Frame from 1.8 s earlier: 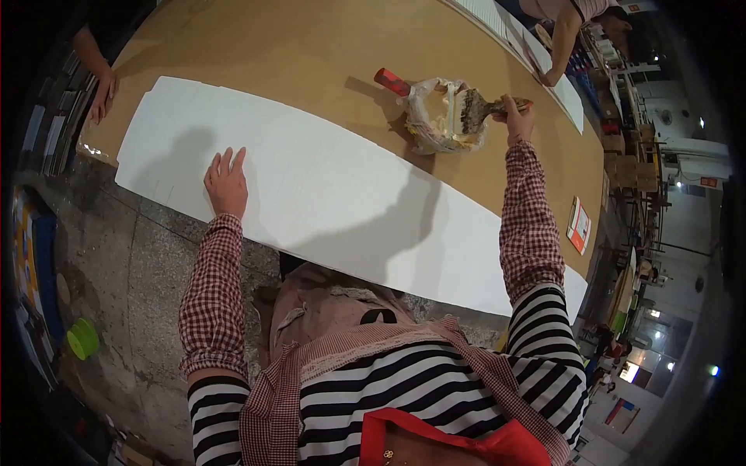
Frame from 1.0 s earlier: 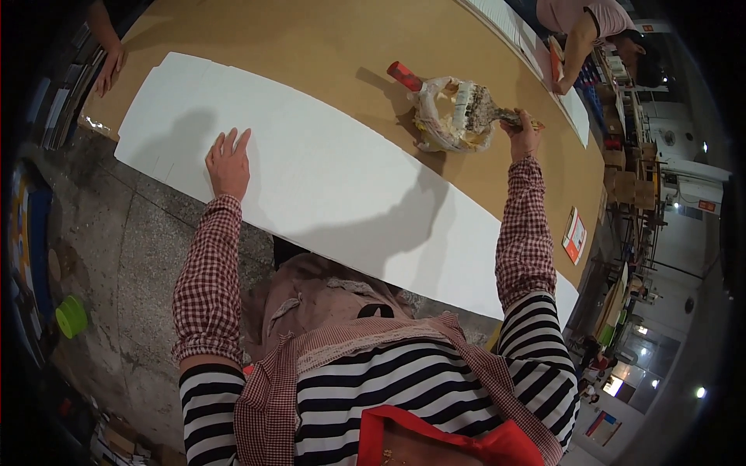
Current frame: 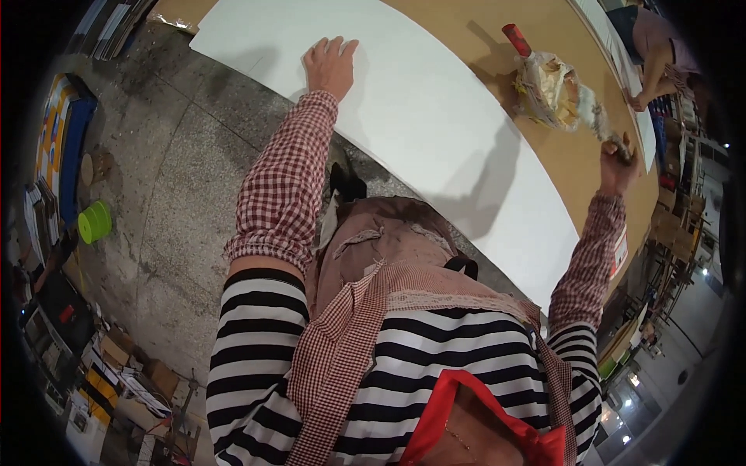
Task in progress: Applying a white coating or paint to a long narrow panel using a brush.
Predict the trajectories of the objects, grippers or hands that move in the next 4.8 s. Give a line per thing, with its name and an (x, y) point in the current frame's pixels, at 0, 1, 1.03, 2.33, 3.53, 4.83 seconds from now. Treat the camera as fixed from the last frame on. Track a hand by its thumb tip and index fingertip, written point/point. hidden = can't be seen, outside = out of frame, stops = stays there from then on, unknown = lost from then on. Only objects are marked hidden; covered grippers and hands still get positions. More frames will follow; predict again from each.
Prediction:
wide paint brush with worn handle: (605, 129) (530, 213) (534, 219) (457, 99) (516, 207) (477, 106)
right hand: (632, 150)/(624, 140) (534, 208)/(535, 211) (541, 216)/(541, 220) (466, 109)/(469, 108) (523, 199)/(525, 203) (498, 112)/(496, 115)

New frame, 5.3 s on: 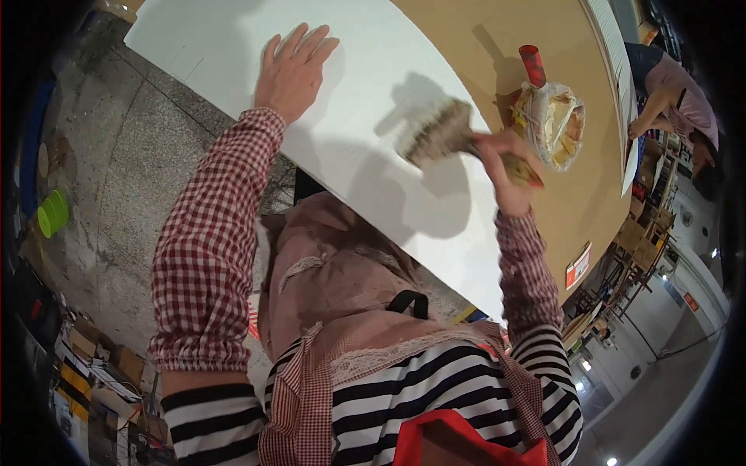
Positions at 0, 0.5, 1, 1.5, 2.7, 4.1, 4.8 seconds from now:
wide paint brush with worn handle: (464, 139) (454, 123) (451, 121) (465, 135) (442, 92) (443, 94) (411, 102)
left hand: (315, 65)/(333, 40) (315, 70)/(343, 43) (336, 70)/(350, 44) (339, 71)/(355, 49) unknown
right hand: (483, 150)/(484, 154) (475, 134)/(479, 141) (471, 127)/(474, 132) (483, 133)/(487, 139) (465, 102)/(470, 108) (464, 92)/(471, 99) (427, 119)/(437, 118)

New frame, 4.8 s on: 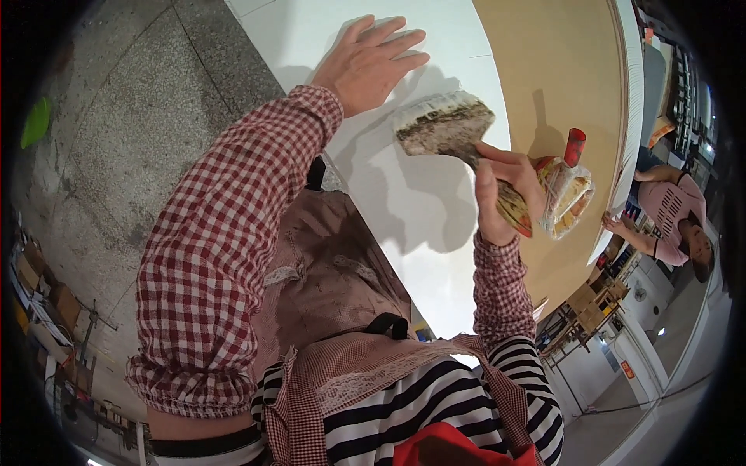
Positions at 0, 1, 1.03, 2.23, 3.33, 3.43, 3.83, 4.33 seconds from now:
wide paint brush with worn handle: (464, 144) (436, 165) (437, 169) (464, 166) (496, 165) (490, 190) (508, 202) (508, 196)
left hand: (399, 67)/(424, 54) (408, 71)/(424, 51) (408, 71)/(424, 50) (406, 70)/(422, 51) (400, 63)/(423, 51) (399, 60)/(422, 48) (396, 56)/(411, 28) (331, 110)/(325, 106)
right hand: (474, 167)/(482, 170) (444, 183)/(455, 181) (443, 185)/(454, 183) (481, 176)/(485, 180) (522, 176)/(517, 182) (513, 199)/(510, 202) (537, 232)/(529, 228) (556, 237)/(544, 227)

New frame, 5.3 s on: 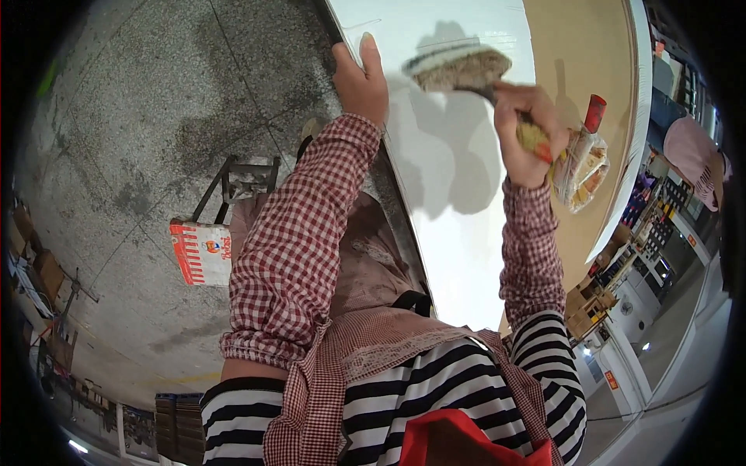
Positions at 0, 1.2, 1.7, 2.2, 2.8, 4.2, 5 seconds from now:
wide paint brush with worn handle: (481, 85) (495, 157) (493, 150) (496, 108) (491, 97) (537, 166) (524, 220)
left hand: (372, 40)/(361, 51) (362, 39)/(351, 44) (366, 37)/(355, 42) (360, 39)/(354, 41) (355, 42)/(354, 46) (330, 64)/(324, 65) (376, 135)/(367, 130)
right hand: (500, 106)/(502, 101) (511, 180)/(514, 178) (506, 184)/(509, 178) (516, 130)/(518, 131) (509, 114)/(512, 113) (557, 181)/(550, 179) (539, 227)/(535, 226)

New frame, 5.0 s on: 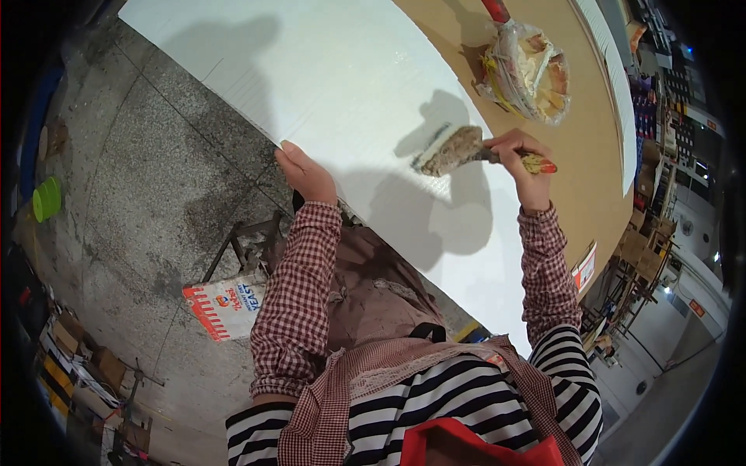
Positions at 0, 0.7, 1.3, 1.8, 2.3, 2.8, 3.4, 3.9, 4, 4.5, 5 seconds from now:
wide paint brush with worn handle: (478, 150) (512, 139) (366, 118) (366, 122) (404, 166) (432, 204) (431, 135) (474, 201) (474, 159) (489, 183) (491, 177)
left hand: (286, 143)/(291, 145) (300, 149)/(303, 144) (311, 145)/(322, 150) (310, 146)/(321, 145) (310, 148)/(320, 149) (306, 146)/(308, 143) (301, 152)/(296, 149) (291, 149)/(287, 144) (290, 147)/(289, 141) (292, 153)/(286, 145) (292, 169)/(287, 164)
right hand: (500, 148)/(497, 152) (560, 160)/(546, 140) (392, 121)/(397, 120) (392, 133)/(397, 133) (429, 181)/(430, 179) (449, 214)/(452, 215) (445, 140)/(455, 142) (488, 198)/(494, 203) (489, 162)/(493, 167) (501, 180)/(501, 185) (509, 177)/(508, 182)

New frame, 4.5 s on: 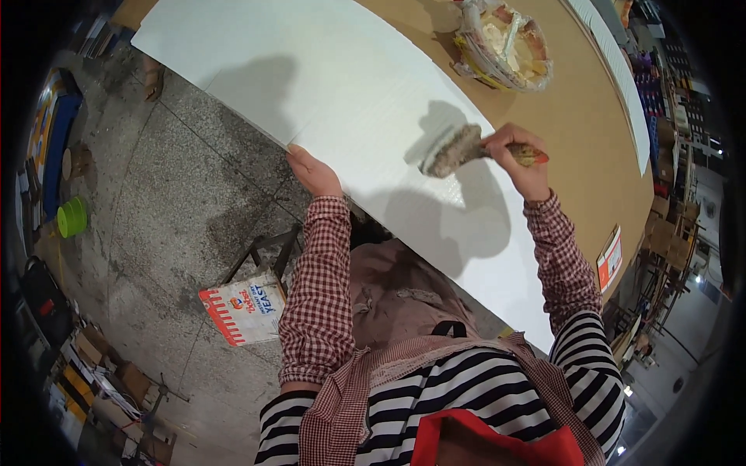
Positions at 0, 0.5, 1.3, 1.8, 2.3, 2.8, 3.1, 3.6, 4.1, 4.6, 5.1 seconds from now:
wide paint brush with worn handle: (478, 148) (479, 142) (421, 164) (485, 128) (385, 135) (410, 165) (437, 183) (471, 179) (510, 231) (502, 172) (368, 30)
left hand: (289, 146)/(288, 145) (291, 162)/(289, 163) (332, 176)/(341, 173) (324, 166)/(330, 163) (323, 162)/(334, 163) (326, 164)/(334, 164) (321, 165)/(326, 164) (318, 165)/(317, 163) (322, 170)/(323, 166) (303, 174)/(306, 171) (246, 116)/(256, 119)
right hand: (490, 143)/(492, 149) (498, 139)/(498, 145) (440, 171)/(445, 171) (537, 128)/(518, 125) (404, 137)/(406, 136) (433, 177)/(432, 175) (455, 194)/(455, 192) (484, 186)/(489, 188) (518, 220)/(524, 225) (515, 170)/(516, 176) (384, 19)/(384, 27)

